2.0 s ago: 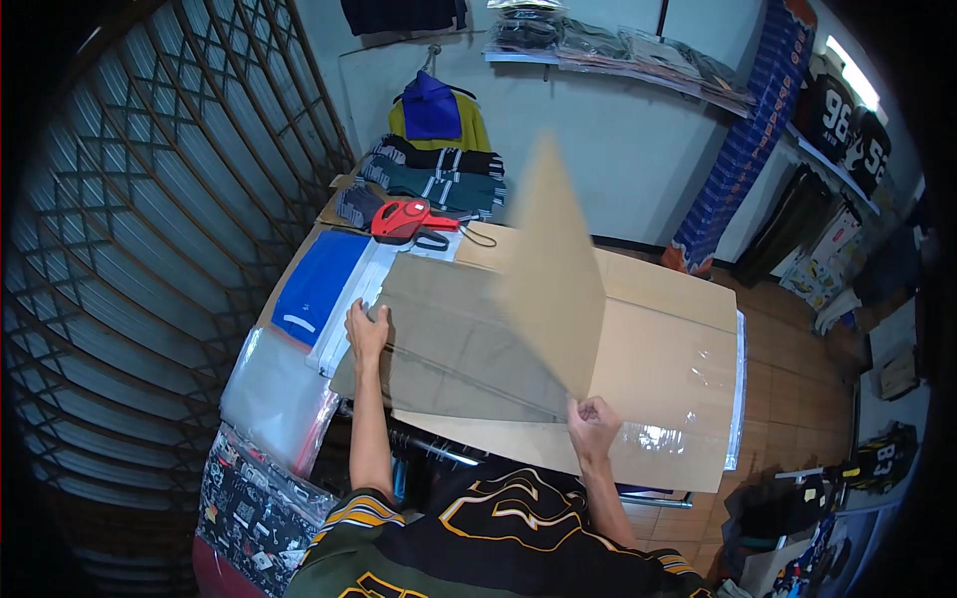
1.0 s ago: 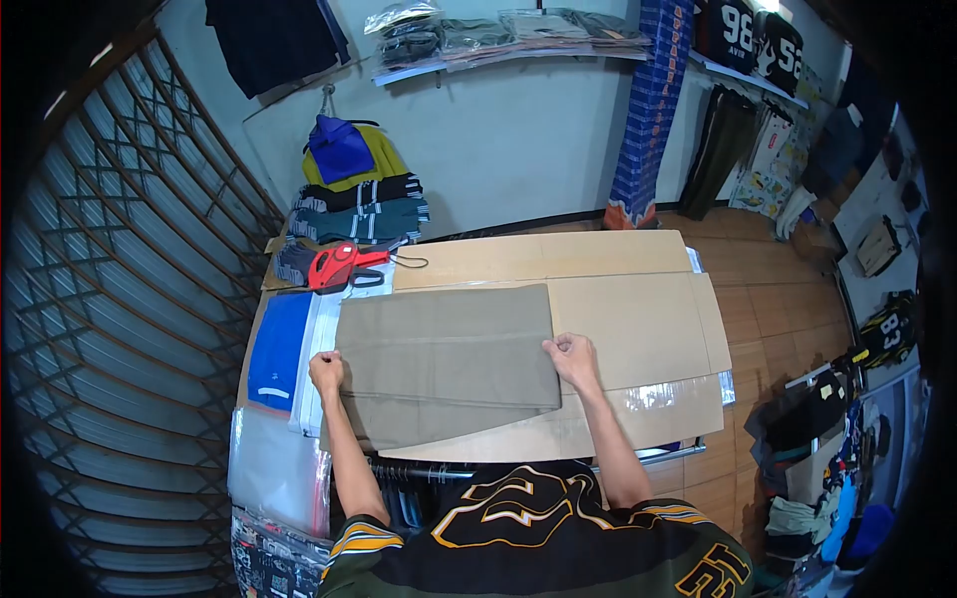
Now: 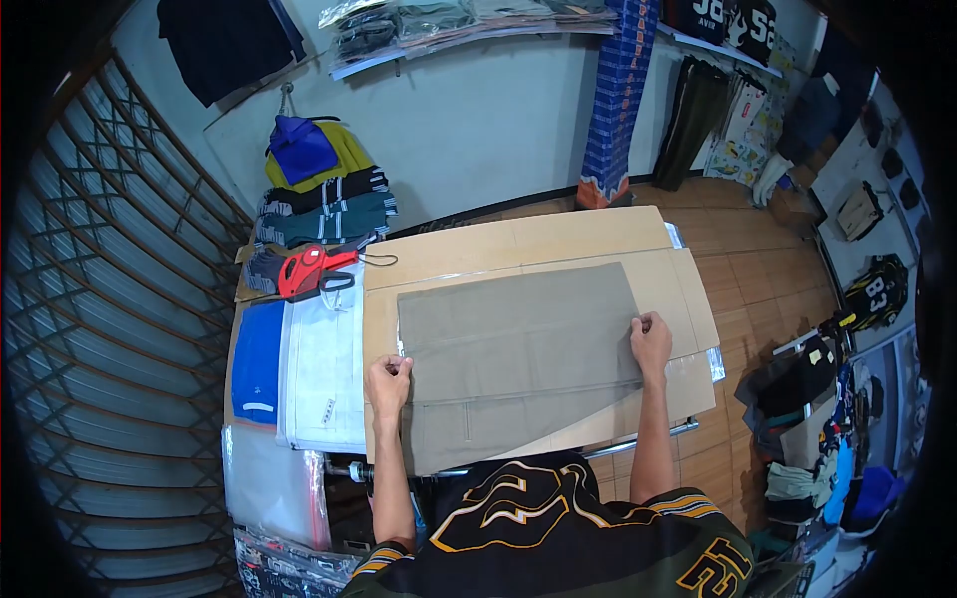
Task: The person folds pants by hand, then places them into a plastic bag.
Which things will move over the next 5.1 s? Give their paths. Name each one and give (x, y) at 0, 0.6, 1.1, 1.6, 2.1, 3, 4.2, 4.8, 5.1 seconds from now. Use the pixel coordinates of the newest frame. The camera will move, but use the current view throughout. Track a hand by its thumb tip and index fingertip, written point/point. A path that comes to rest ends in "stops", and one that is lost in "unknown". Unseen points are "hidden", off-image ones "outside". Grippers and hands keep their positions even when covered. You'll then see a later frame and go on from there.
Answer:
khaki pants: (516, 356) (524, 353) (530, 349) (534, 348) (472, 415) (471, 363) (451, 355) (479, 329) (487, 326)
left hand: (409, 360)/(402, 363) (417, 357)/(410, 360) (417, 355)/(410, 361) (412, 361)/(409, 360) (401, 365)/(398, 359) (409, 359)/(403, 367) (465, 346)/(425, 326) (506, 331)/(486, 294) (512, 326)/(495, 288)
right hand: (637, 319)/(642, 322) (645, 316)/(649, 319) (701, 335)/(722, 337) (738, 348)/(714, 323) (553, 361)/(535, 342) (565, 375)/(557, 395) (488, 344)/(495, 320) (539, 380)/(545, 357) (616, 365)/(620, 350)

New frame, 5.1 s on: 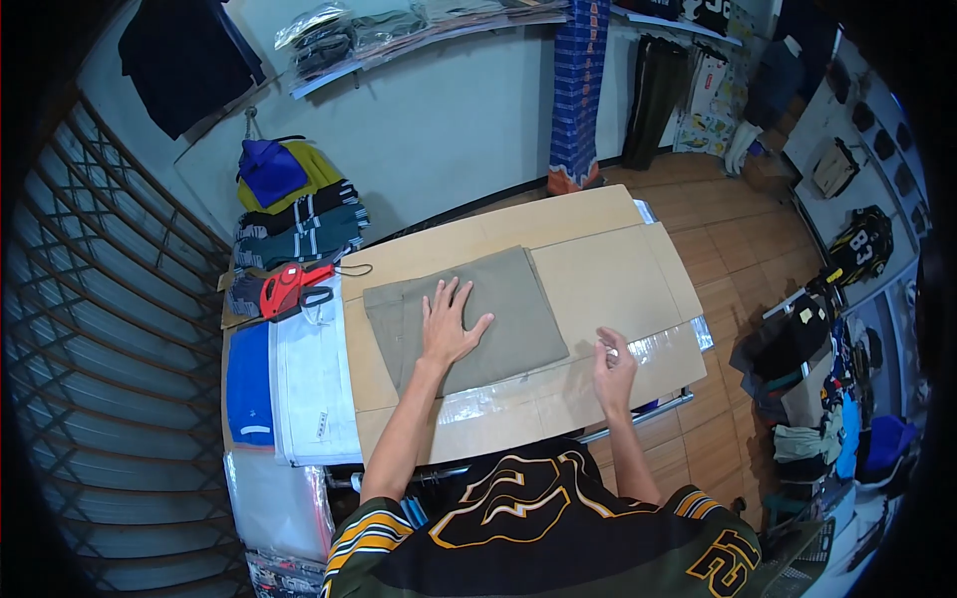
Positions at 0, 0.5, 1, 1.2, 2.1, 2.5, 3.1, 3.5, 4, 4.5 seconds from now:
clear plastic bag with red strip: hidden hidden hidden (269, 510) (269, 506) (265, 507) (532, 330) (636, 289) (696, 233) (720, 243)
left hand: (490, 319)/(468, 284) (481, 330)/(461, 302) (315, 445)/(311, 443) (318, 483)/(305, 483) (308, 504)/(305, 508) (294, 484)/(291, 487) (538, 323)/(520, 312) (658, 314)/(649, 296) (655, 310)/(658, 294) (660, 223)/(653, 219)
right hand: (598, 345)/(601, 330) (555, 331)/(560, 308) (460, 293)/(464, 256) (458, 294)/(470, 253) (458, 294)/(471, 255) (466, 297)/(474, 259) (592, 300)/(595, 261) (668, 277)/(663, 267) (727, 286)/(726, 283) (715, 301)/(720, 298)

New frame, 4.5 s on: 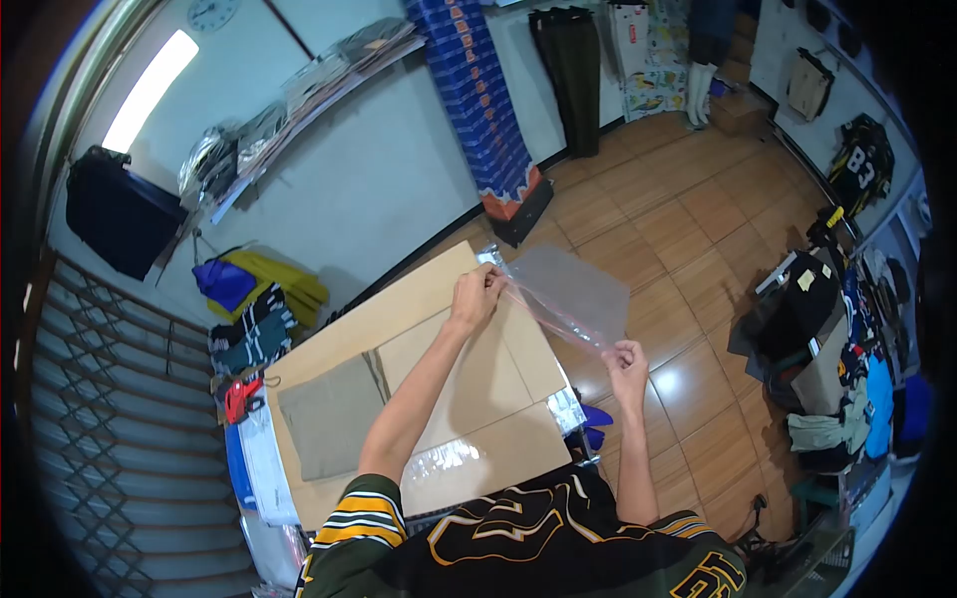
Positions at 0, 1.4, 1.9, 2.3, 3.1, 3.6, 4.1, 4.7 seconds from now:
khaki pants: (332, 416) (332, 416) (332, 416) (350, 419) (363, 410) (370, 404) stops
clear plastic bag with red strip: (568, 298) (503, 345) (469, 361) (438, 379) (410, 393) (411, 397) (420, 398) (422, 394)
left hand: (504, 280)/(498, 277) (451, 304)/(450, 300) (387, 340)/(388, 333) (360, 376)/(356, 358) (396, 405)/(387, 372) (401, 387)/(385, 358) (404, 462)/(397, 430) (389, 445)/(380, 416)
right hand: (609, 351)/(618, 345) (511, 422)/(518, 415) (436, 453)/(444, 444) (428, 441)/(436, 431) (404, 389)/(418, 392) (426, 433)/(432, 429) (434, 449)/(440, 439) (426, 444)/(433, 441)

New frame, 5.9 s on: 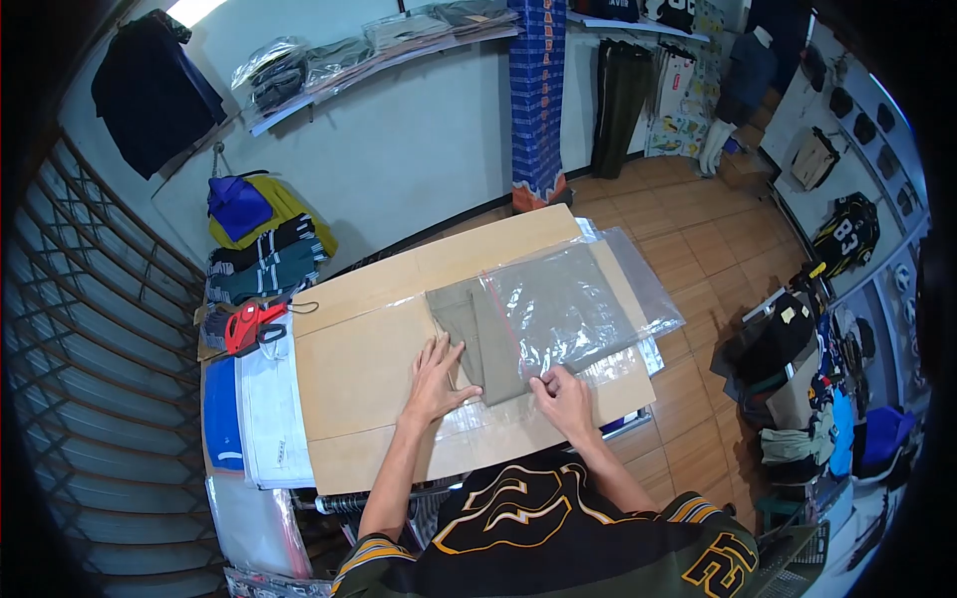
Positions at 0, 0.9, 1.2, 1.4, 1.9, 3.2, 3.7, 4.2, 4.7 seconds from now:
khaki pants: (529, 318) (590, 304) (589, 299) (586, 299) (586, 302) (677, 237) (571, 317) (574, 310) (557, 284)
clear plastic bag with red strip: (577, 305) (590, 302) (589, 298) (586, 299) (586, 302) (684, 235) (571, 321) (573, 314) (559, 288)
left hand: (479, 393)/(461, 343) (549, 369)/(532, 324) (529, 356)/(517, 329) (521, 360)/(511, 339) (519, 359)/(509, 346) (556, 334)/(548, 322) (539, 394)/(524, 389) (532, 405)/(503, 389) (536, 371)/(509, 365)
right hand: (535, 381)/(546, 384) (601, 359)/(607, 364) (657, 312)/(669, 306) (660, 288)/(672, 278) (640, 284)/(635, 283) (736, 209)/(735, 196) (572, 240)/(566, 220) (588, 352)/(605, 304) (575, 308)/(589, 268)

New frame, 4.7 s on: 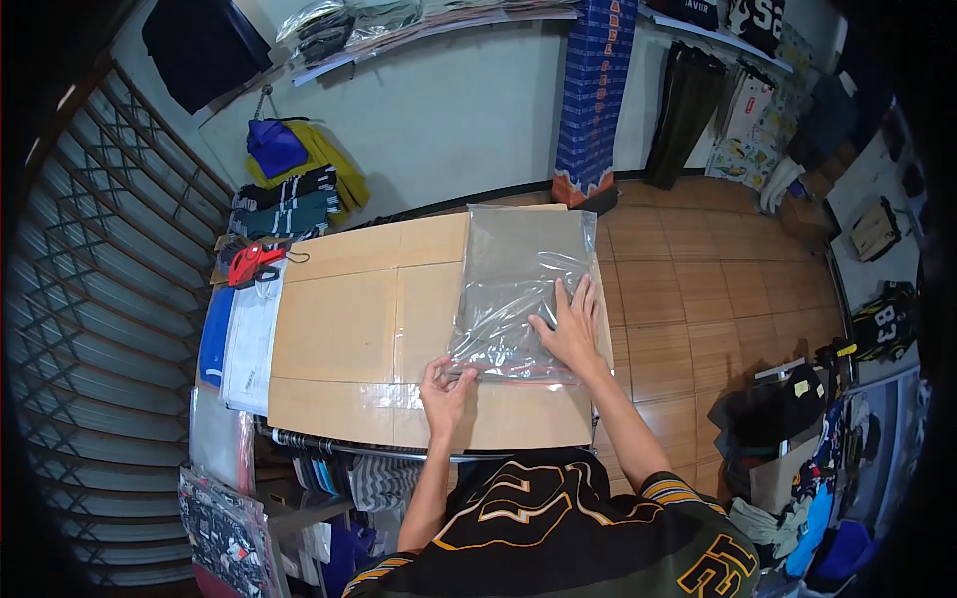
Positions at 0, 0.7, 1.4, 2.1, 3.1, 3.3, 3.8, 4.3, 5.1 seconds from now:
left hand: (472, 373)/(451, 358) (473, 387)/(465, 378) (470, 383)/(459, 377) (458, 391)/(467, 369) (463, 384)/(466, 372) (460, 384)/(465, 371) (452, 383)/(443, 376) stops
right hand: (534, 320)/(564, 281) (511, 415)/(505, 393) (497, 419)/(487, 386) (494, 410)/(489, 372) (575, 383)/(587, 385) (602, 373)/(611, 376) (604, 382)/(603, 391) (604, 383)/(600, 391) (597, 383)/(594, 390)

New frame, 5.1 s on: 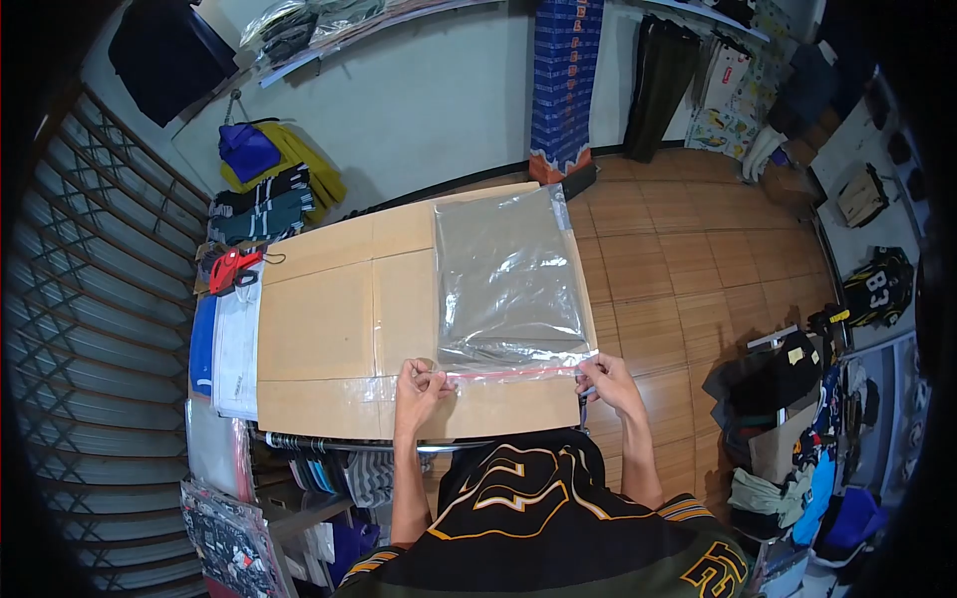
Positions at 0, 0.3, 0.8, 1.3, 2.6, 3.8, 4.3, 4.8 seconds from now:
left hand: (441, 372)/(427, 370) (447, 372)/(431, 368) (456, 371)/(437, 364) (461, 370)/(442, 360) (474, 366)/(458, 356) (491, 366)/(469, 353) (485, 366)/(455, 349) (442, 341)/(416, 324)
right hand: (581, 362)/(579, 369) (576, 366)/(575, 371) (572, 364)/(570, 368) (567, 362)/(565, 371) (549, 359)/(546, 368) (537, 362)/(534, 367) (545, 352)/(549, 361) (570, 313)/(589, 313)

